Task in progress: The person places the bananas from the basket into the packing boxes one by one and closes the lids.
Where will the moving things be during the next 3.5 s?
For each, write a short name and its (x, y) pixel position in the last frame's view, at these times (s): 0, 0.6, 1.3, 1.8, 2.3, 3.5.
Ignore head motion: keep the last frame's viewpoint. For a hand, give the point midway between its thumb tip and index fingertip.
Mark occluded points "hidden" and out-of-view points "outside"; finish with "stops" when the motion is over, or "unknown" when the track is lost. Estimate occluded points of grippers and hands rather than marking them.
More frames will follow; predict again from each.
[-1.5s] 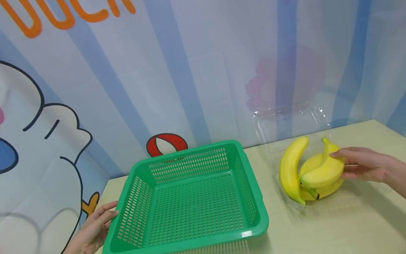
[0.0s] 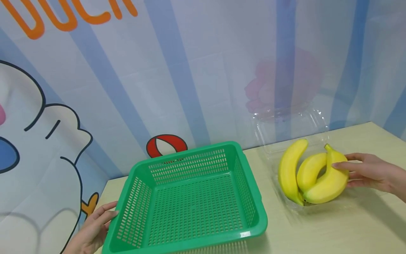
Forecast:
yellow banana: (332, 183) (334, 184) (336, 185) (339, 185) stops
left hand: (126, 200) (126, 200) (126, 201) (126, 201) (123, 194) (195, 145)

